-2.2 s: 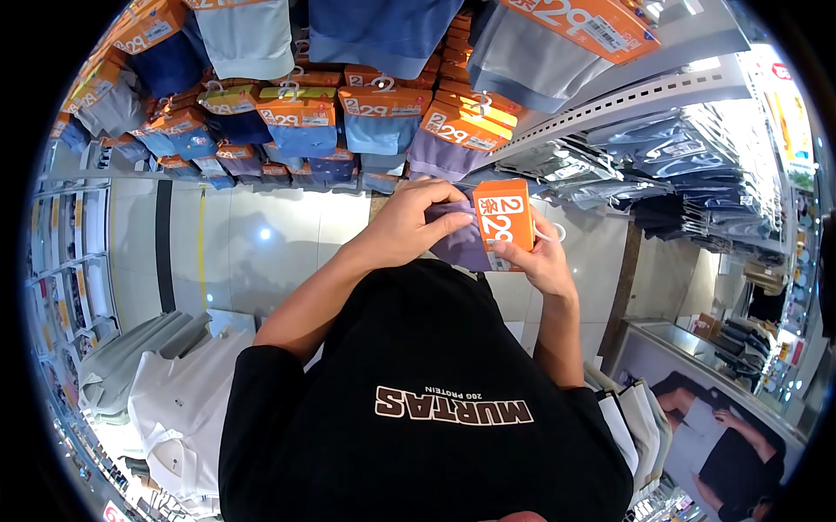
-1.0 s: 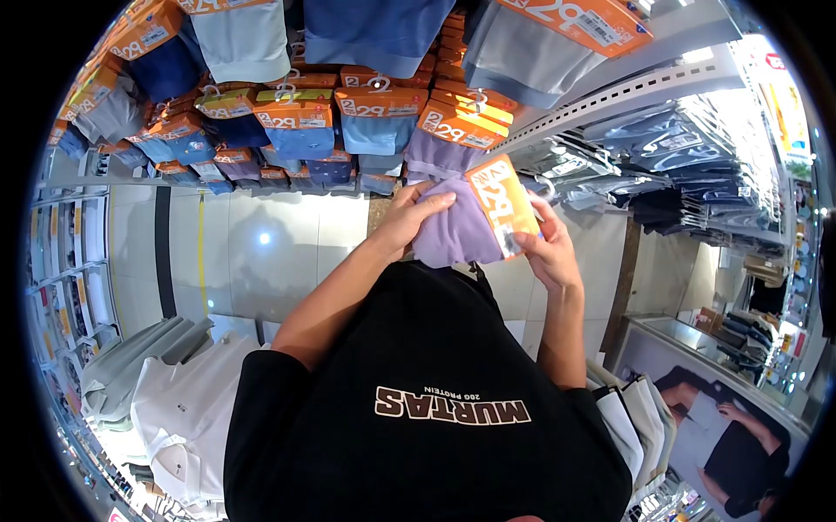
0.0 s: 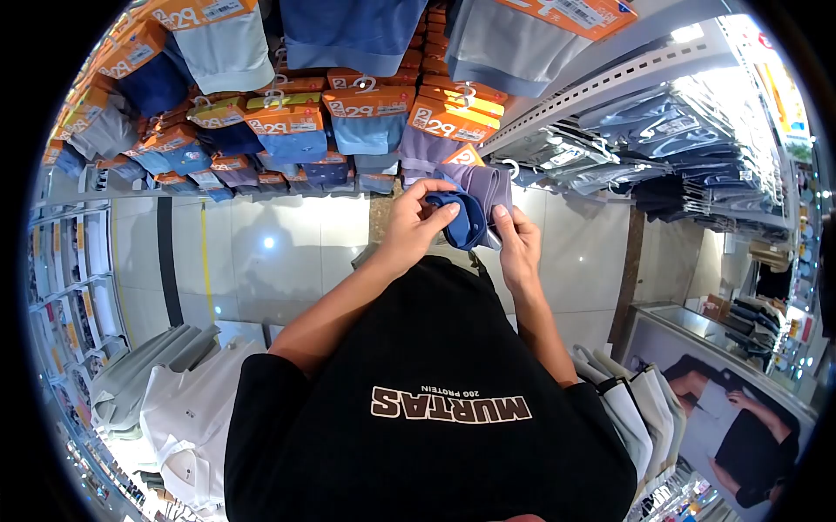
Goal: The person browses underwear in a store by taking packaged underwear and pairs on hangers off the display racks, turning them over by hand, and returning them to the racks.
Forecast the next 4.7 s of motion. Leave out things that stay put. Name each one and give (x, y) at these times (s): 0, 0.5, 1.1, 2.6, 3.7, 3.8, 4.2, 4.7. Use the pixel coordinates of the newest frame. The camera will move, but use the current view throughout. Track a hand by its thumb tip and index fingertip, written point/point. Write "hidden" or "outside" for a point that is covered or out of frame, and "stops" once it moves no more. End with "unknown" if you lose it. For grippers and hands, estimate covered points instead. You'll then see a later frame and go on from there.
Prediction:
purple underwear pack with orange card: (472, 200) (468, 194) (473, 201) (532, 42) stops
light blue underwear on white hanger: hidden hidden hidden hidden (709, 140) (709, 140) (720, 146) (681, 218)
light blue underwear on white hanger: hidden hidden hidden hidden hidden hidden (721, 120) (694, 198)
left hand: (457, 207)/(454, 191) (458, 211)/(463, 190) (441, 213)/(448, 180) (425, 231)/(428, 224) (498, 202)/(496, 201) (519, 196)/(516, 194) (535, 214)/(529, 210) (662, 205)/(668, 193)
right hand: (498, 209)/(484, 209) (475, 217)/(474, 205) (489, 212)/(487, 206) (534, 143)/(539, 137) (742, 143)/(760, 142) (728, 128)/(741, 121) (743, 140)/(752, 137) (720, 205)/(726, 200)

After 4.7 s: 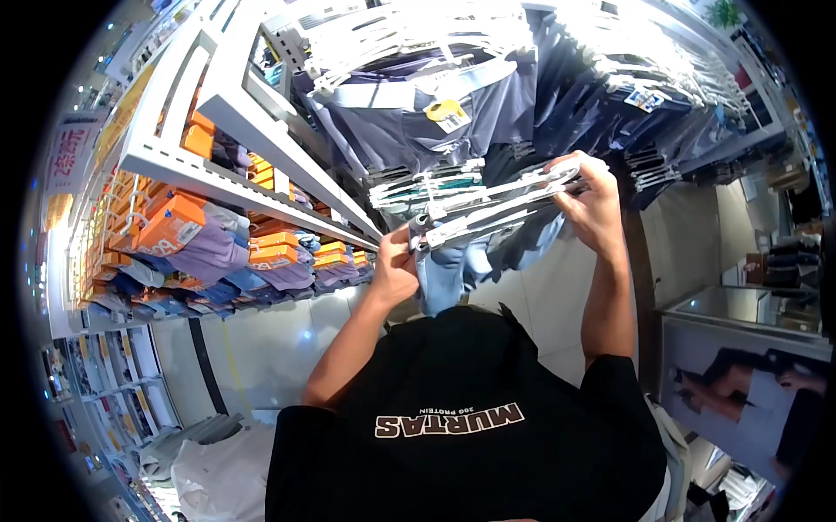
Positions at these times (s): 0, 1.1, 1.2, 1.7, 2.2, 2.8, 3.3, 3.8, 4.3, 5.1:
light blue underwear on white hanger: (494, 245) (573, 263) (557, 264) (528, 274) (553, 265) (511, 280) (488, 264) (466, 229) (426, 125) (448, 137)
light blue underwear on white hanger: (483, 211) (520, 246) (512, 252) (483, 271) (452, 269) (477, 250) (470, 245) (451, 218) (419, 91) hidden
left hand: (437, 249)/(443, 228) (526, 314)/(512, 311) (501, 274)/(501, 252) (486, 269)/(493, 258) (456, 260)/(458, 258) (497, 271)/(488, 266) (480, 250)/(482, 258) (435, 247)/(432, 219) (371, 117)/(345, 87) (402, 205)/(362, 187)
right hand: (552, 186)/(553, 173) (536, 177)/(530, 167) (524, 188)/(521, 180) (503, 217)/(500, 199) (578, 190)/(564, 182) (511, 202)/(510, 196) (485, 220)/(474, 210) (502, 166)/(497, 160) (485, 44)/(481, 33) (494, 207)/(497, 183)

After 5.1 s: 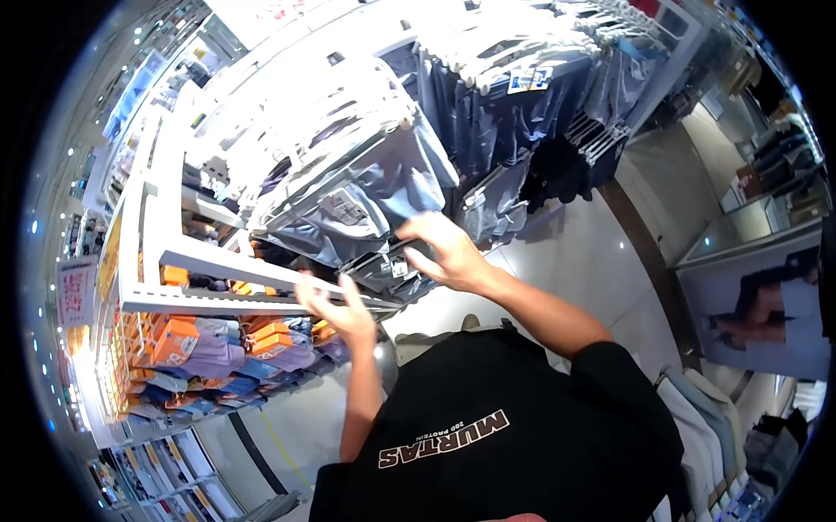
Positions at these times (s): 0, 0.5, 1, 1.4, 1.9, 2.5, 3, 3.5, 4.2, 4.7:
navy patterned underwear on white hanger: (522, 111) (522, 111) (522, 111) (522, 111) (553, 100) (597, 152) (624, 144) (631, 143) (672, 183) (671, 175)
left hand: (343, 278)/(304, 275) (468, 313)/(467, 308) (488, 179)/(472, 152) (496, 128)/(488, 122) (519, 130)/(510, 121) (582, 135)/(586, 146) (620, 147)/(618, 149) (659, 171)/(651, 173) (647, 177)/(629, 159) (647, 177)/(636, 173)
right hand: (412, 254)/(406, 232) (539, 352)/(541, 354) (554, 286)/(553, 286) (588, 77)/(594, 60) (574, 61)/(573, 43) (638, 126)/(634, 134) (660, 125)/(656, 132) (654, 124)/(654, 119) (678, 121)/(666, 114) (678, 119)/(659, 116)

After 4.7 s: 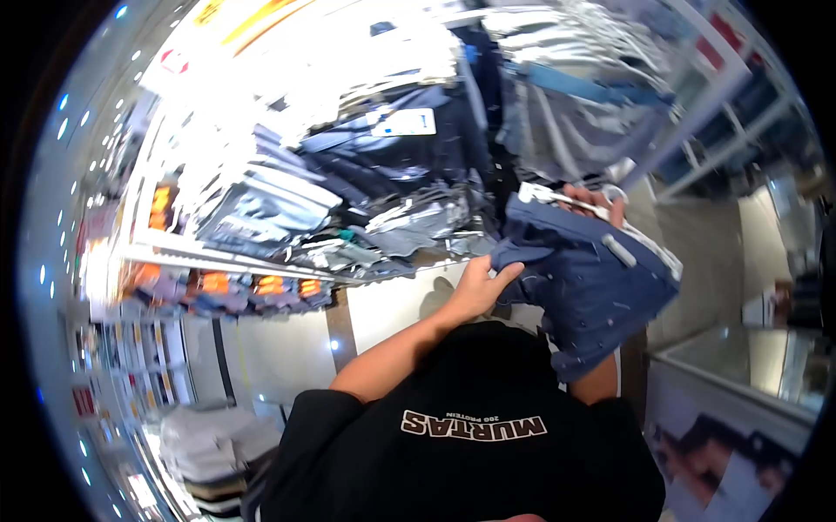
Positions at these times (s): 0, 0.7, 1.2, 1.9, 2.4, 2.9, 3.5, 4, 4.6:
navy patterned underwear on white hanger: (581, 281) (560, 284) (563, 293) (576, 272) (597, 311) (572, 292) (525, 288) (519, 290) (533, 298)
navy patterned underwear on white hanger: (385, 150) (401, 149) (412, 193) (532, 273) (561, 279) (530, 265) (515, 256) (505, 270) (474, 233)
left hand: (521, 274)/(518, 262) (321, 142)/(318, 145) (297, 168)/(308, 180) (478, 304)/(494, 258) (484, 255)/(493, 258) (487, 242)/(477, 224) (514, 269)/(516, 268) (509, 284)/(517, 269) (443, 246)/(442, 236)
right hand: (626, 206)/(589, 194) (564, 202)/(559, 207) (560, 219)/(563, 219) (562, 194)/(574, 184) (611, 211)/(587, 191) (558, 216)/(567, 202) (523, 241)/(534, 226) (518, 245)/(525, 234) (553, 244)/(558, 225)

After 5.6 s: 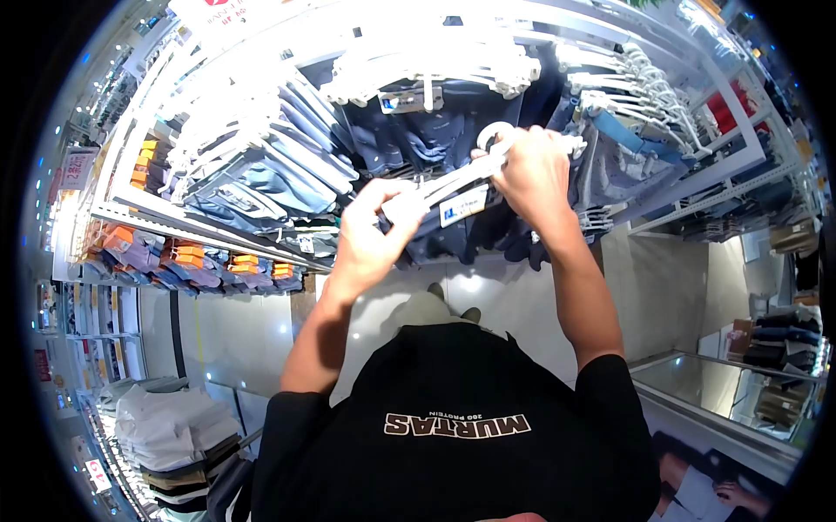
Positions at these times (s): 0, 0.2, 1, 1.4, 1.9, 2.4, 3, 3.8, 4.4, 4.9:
navy patterned underwear on white hanger: (470, 209) (447, 161) (423, 153) stops
navy patterned underwear on white hanger: (460, 180) (424, 120) hidden hidden hidden hidden hidden hidden hidden hidden
gray printed underwear with blue waistband: (624, 163) (624, 163) (624, 163) (599, 162) (644, 203) (604, 272) (639, 276) (654, 292) (672, 300) (673, 300)
light blue panda-print underwear with beige waistband: hidden hidden hidden hidden (606, 152) (606, 152) (606, 152) (606, 152) (606, 152) (630, 172)
left hand: (417, 210)/(411, 192) (377, 152)/(364, 128) (360, 170)/(311, 150) (478, 268)/(479, 253) (598, 222)/(592, 177) (602, 239)/(606, 248) (660, 313)/(662, 304) (634, 269)/(635, 265) (614, 135)/(586, 103) (652, 151)/(644, 160)
right hand: (479, 153)/(495, 146) (455, 92)/(473, 83) (566, 150)/(577, 138) (664, 138)/(683, 129) (708, 192)/(714, 190) (662, 245)/(659, 241) (679, 236)/(672, 231) (688, 228)/(678, 220) (701, 243)/(688, 234) (706, 249)/(693, 241)

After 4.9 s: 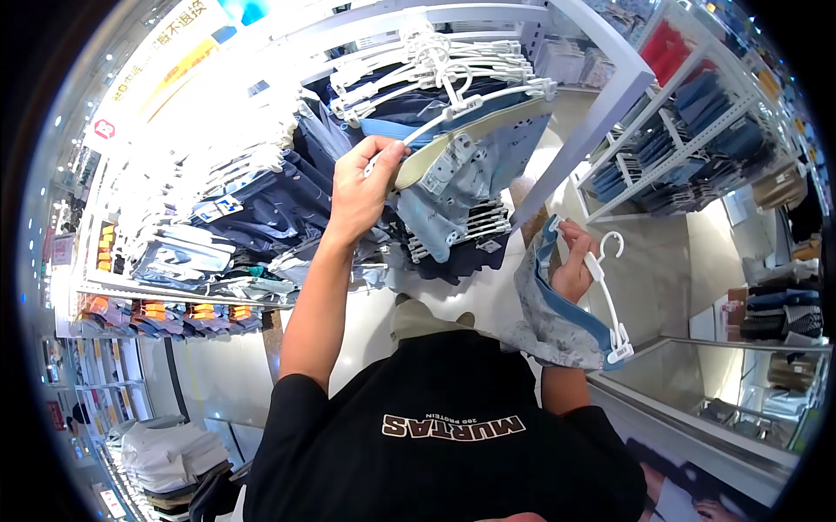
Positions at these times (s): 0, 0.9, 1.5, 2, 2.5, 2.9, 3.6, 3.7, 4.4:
gray printed underwear with blue waistband: (555, 311) (546, 336) hidden hidden hidden (500, 247) (428, 161) (426, 168) (426, 168)
light blue panda-print underwear with beige waistband: (464, 167) (507, 219) (552, 289) (550, 295) (538, 289) (464, 238) (419, 114) stops
left hand: (398, 146)/(406, 158) (450, 221)/(450, 226) (505, 283)/(486, 234) (491, 265)/(486, 254) (473, 255)/(467, 270) (437, 247)/(449, 242) (406, 241)/(393, 228) (414, 253)/(405, 242) (432, 266)/(427, 250)
right hand: (586, 236)/(566, 230) (582, 231)/(597, 218) (609, 230)/(589, 216) (599, 235)/(577, 218) (590, 224)/(572, 212) (486, 129)/(510, 131) (460, 104)/(460, 87) (473, 133)/(476, 110) (483, 335)/(488, 325)

